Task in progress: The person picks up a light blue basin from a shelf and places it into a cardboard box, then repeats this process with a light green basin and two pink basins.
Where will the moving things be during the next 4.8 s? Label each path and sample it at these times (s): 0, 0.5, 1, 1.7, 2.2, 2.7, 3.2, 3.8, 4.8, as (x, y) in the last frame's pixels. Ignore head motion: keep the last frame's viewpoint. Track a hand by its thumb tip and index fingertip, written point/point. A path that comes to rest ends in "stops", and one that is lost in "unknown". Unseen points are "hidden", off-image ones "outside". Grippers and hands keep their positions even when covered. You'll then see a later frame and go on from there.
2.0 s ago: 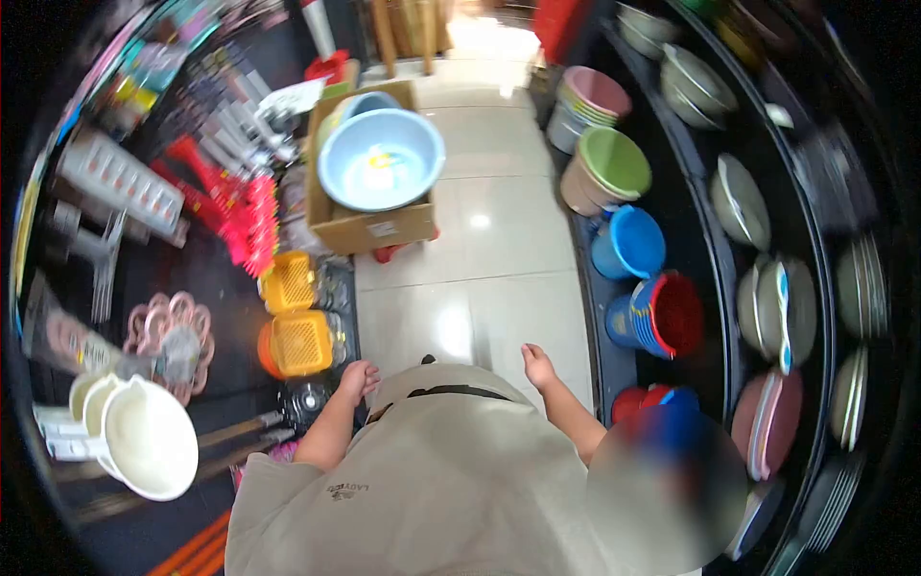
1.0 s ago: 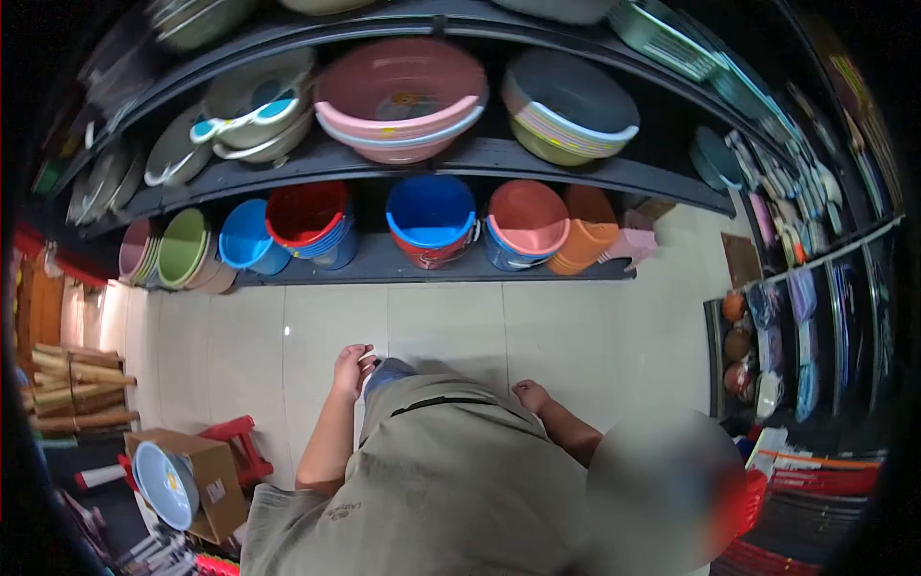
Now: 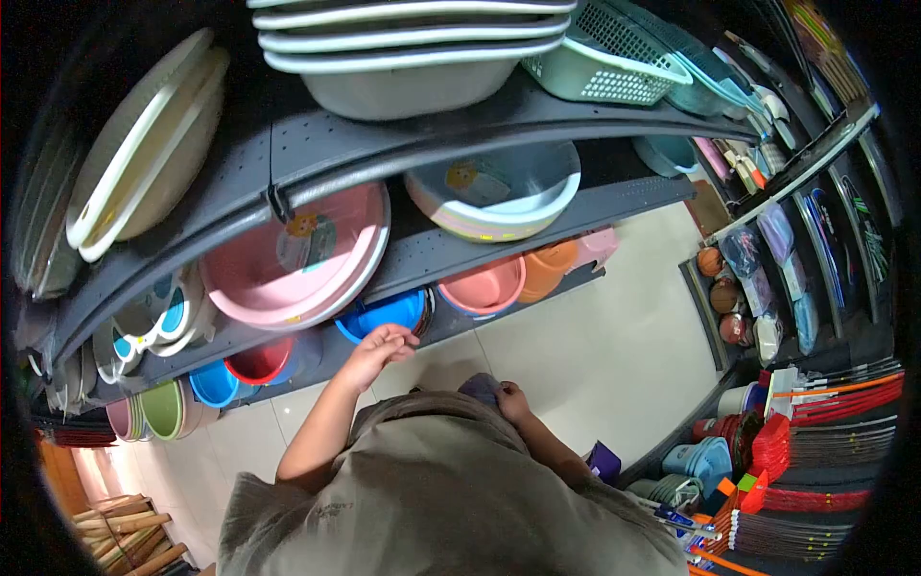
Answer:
light blue plastic basin: (494, 183) (494, 183) (526, 212) (532, 219) (531, 220) (532, 216) (546, 203) (599, 179) outside
left hand: (398, 337)/(406, 334) (443, 281)/(439, 255) (463, 218)/(430, 200) (448, 219)/(447, 213) (450, 215)/(445, 205) (451, 214)/(431, 201) (462, 194)/(445, 181) (538, 213)/(444, 190) outside
right hand: (495, 388)/(499, 385) (576, 240)/(569, 240) (572, 181)/(563, 181) (576, 174)/(561, 167) (572, 180)/(559, 172) (572, 171)/(559, 162) (586, 163)/(572, 158) (642, 168)/(614, 146) (600, 445)/(546, 416)

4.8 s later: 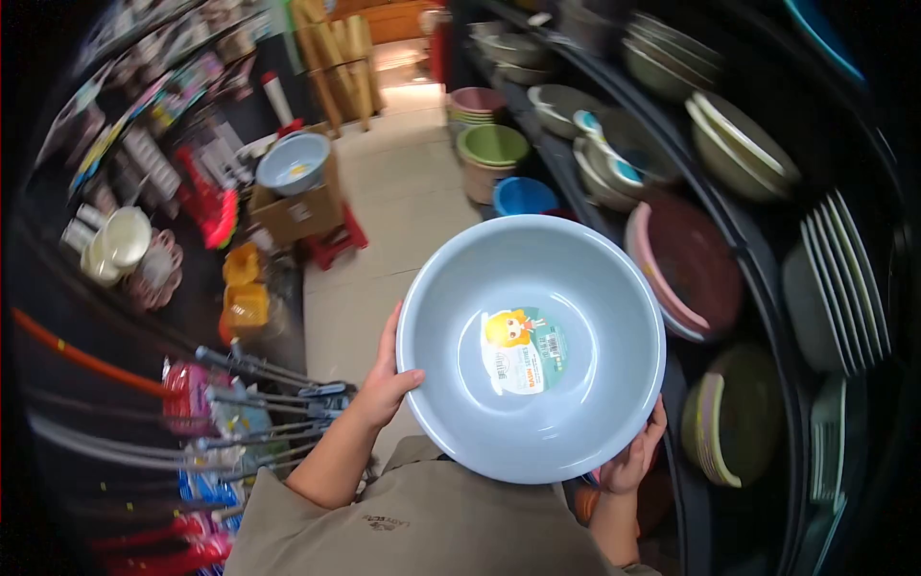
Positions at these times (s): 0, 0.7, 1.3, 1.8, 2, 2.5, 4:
light blue plastic basin: (531, 348) (328, 311) (312, 217) (278, 178) (267, 165) (282, 154) (296, 149)
left hand: (426, 375)/(403, 306) (291, 382)/(254, 353) (283, 271)/(254, 266) (249, 213)/(230, 209) (239, 199)/(222, 193) unknown
right hand: (639, 435)/(651, 392) (421, 303)/(424, 272) (380, 191)/(381, 176) (325, 163)/(334, 150) (306, 155)/(317, 141) (313, 139)/(321, 127) (323, 151)/(335, 151)

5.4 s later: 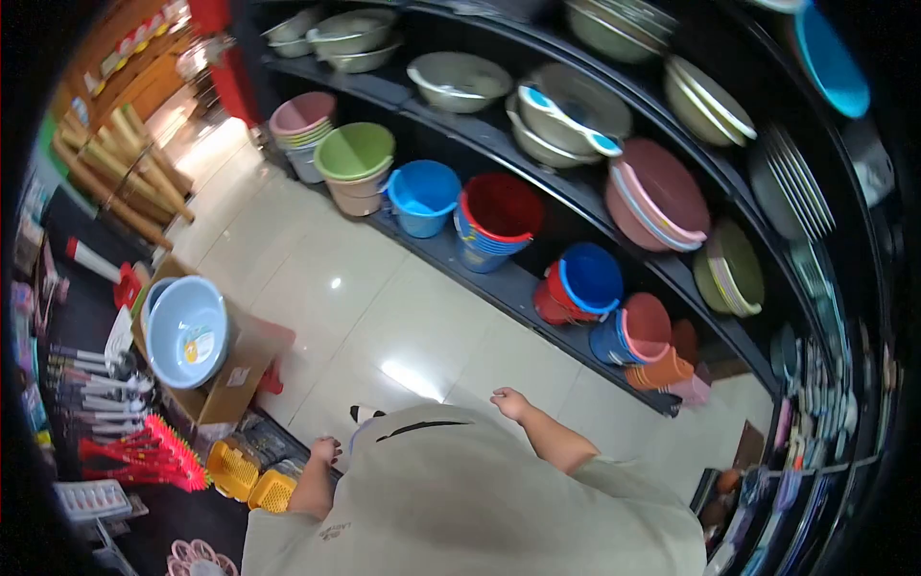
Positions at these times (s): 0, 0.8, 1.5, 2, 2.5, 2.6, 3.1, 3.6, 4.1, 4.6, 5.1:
light green plastic basin: (735, 264) (735, 264) (735, 264) (735, 264) (740, 287) (742, 287) (753, 286) (770, 284) (777, 286) (678, 401) (559, 450)
left hand: (335, 439)/(339, 436) (470, 362)/(468, 357) (629, 288)/(628, 283) (710, 270)/(708, 251) (720, 252)/(716, 250) (722, 251)/(717, 252) (734, 254)/(730, 245) (767, 273)/(753, 236) (774, 301)/(754, 267) (667, 471)/(619, 481) (577, 525)/(519, 547)
right hand: (489, 400)/(494, 393) (560, 460)/(556, 456) (643, 373)/(639, 373) (735, 323)/(730, 321) (762, 287)/(756, 284) (766, 282)/(760, 278) (780, 277)/(772, 270) (788, 301)/(775, 289) (799, 309)/(792, 290) (740, 366)/(721, 329) (650, 382)/(608, 351)

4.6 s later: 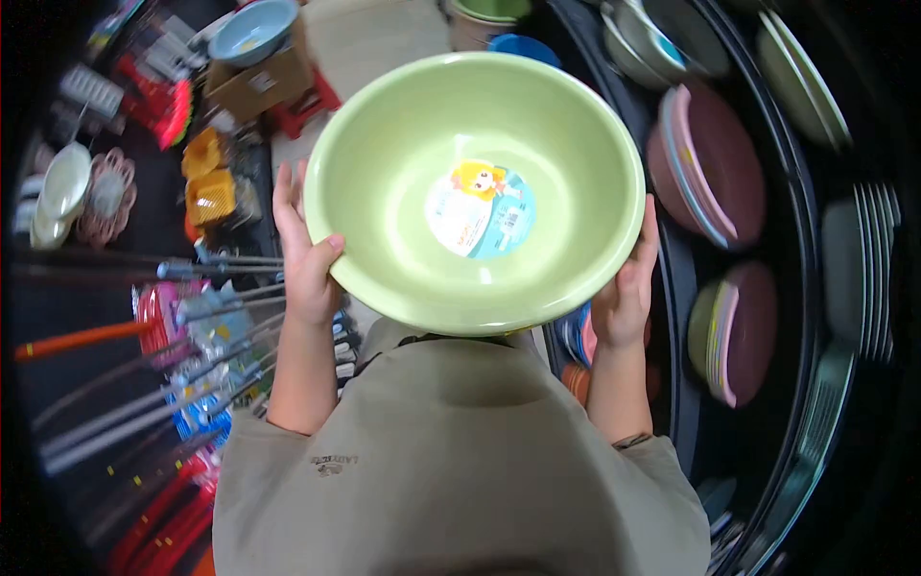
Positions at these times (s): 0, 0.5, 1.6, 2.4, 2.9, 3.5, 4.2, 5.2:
light green plastic basin: (475, 194) (293, 121) (250, 8) (231, 0) (242, 12) (249, 23) (258, 15) (258, 15)
left hand: (341, 237)/(290, 166) (246, 220)/(210, 197) (206, 57)/(193, 60) (201, 37)/(188, 38) (222, 48)/(204, 52) (235, 57)/(221, 66) (229, 126)/(229, 126) (273, 130)/(275, 133)
right hand: (635, 266)/(644, 201) (432, 86)/(436, 60) outside outside outside (292, 4)/outside (352, 78)/(371, 75) (374, 195)/(388, 198)

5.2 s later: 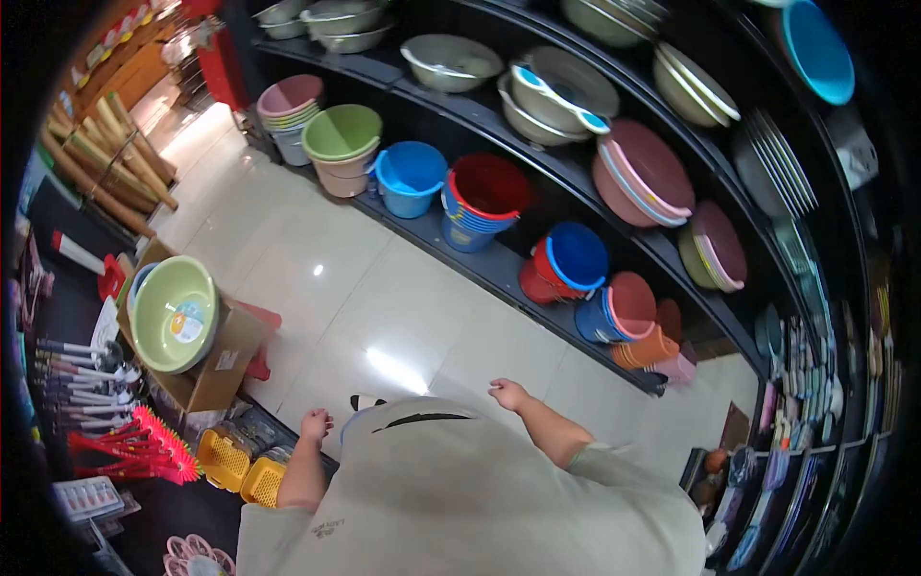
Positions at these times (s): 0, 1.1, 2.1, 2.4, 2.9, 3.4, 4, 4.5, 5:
pink plastic basin: (719, 243) (719, 243) (719, 243) (723, 256) (722, 262) (738, 263) (761, 261) (718, 313) (651, 428)
left hand: (324, 411)/(325, 411) (513, 327)/(511, 326) (696, 246)/(691, 230) (705, 234)/(694, 222) (710, 238)/(700, 221) (740, 237)/(728, 218) (752, 271)/(730, 249) (702, 366)/(680, 348) (644, 496)/(612, 499)
right hand: (487, 391)/(489, 382) (578, 450)/(574, 456) (722, 302)/(718, 299) (742, 278)/(739, 274) (736, 278)/(734, 272) (747, 279)/(745, 272) (779, 285)/(770, 267) (747, 324)/(738, 291) (698, 384)/(684, 350)

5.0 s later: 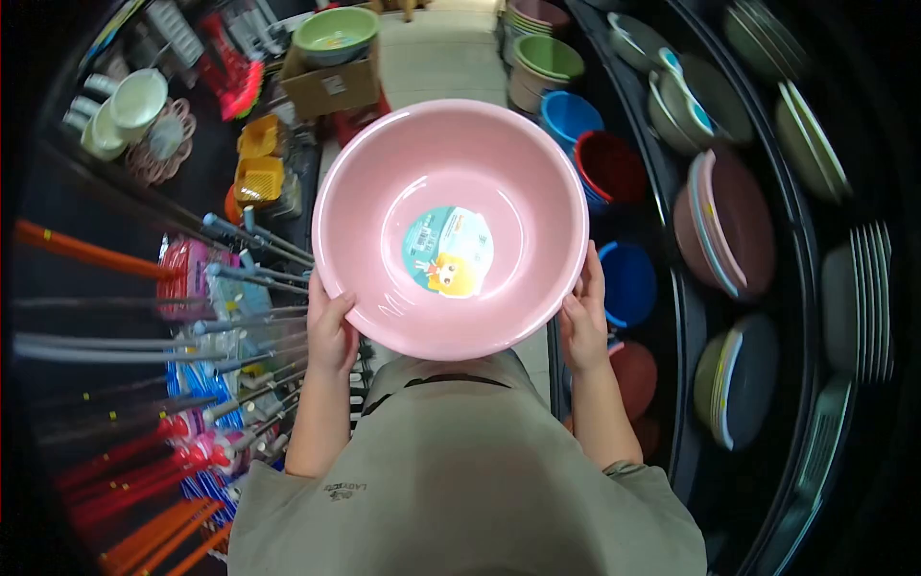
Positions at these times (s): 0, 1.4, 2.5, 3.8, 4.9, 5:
pink plastic basin: (450, 230) (353, 37) (335, 4) (335, 18) stops
left hand: (350, 294)/(338, 252) (316, 69)/(298, 71) (319, 24)/(294, 23) (307, 96)/(305, 100) (314, 151)/(317, 153) (331, 152)/(333, 156)
right hand: (565, 295)/(587, 245) (421, 34)/(429, 26) outside (399, 29)/(410, 35) (436, 111)/(458, 115) (465, 138)/(487, 145)

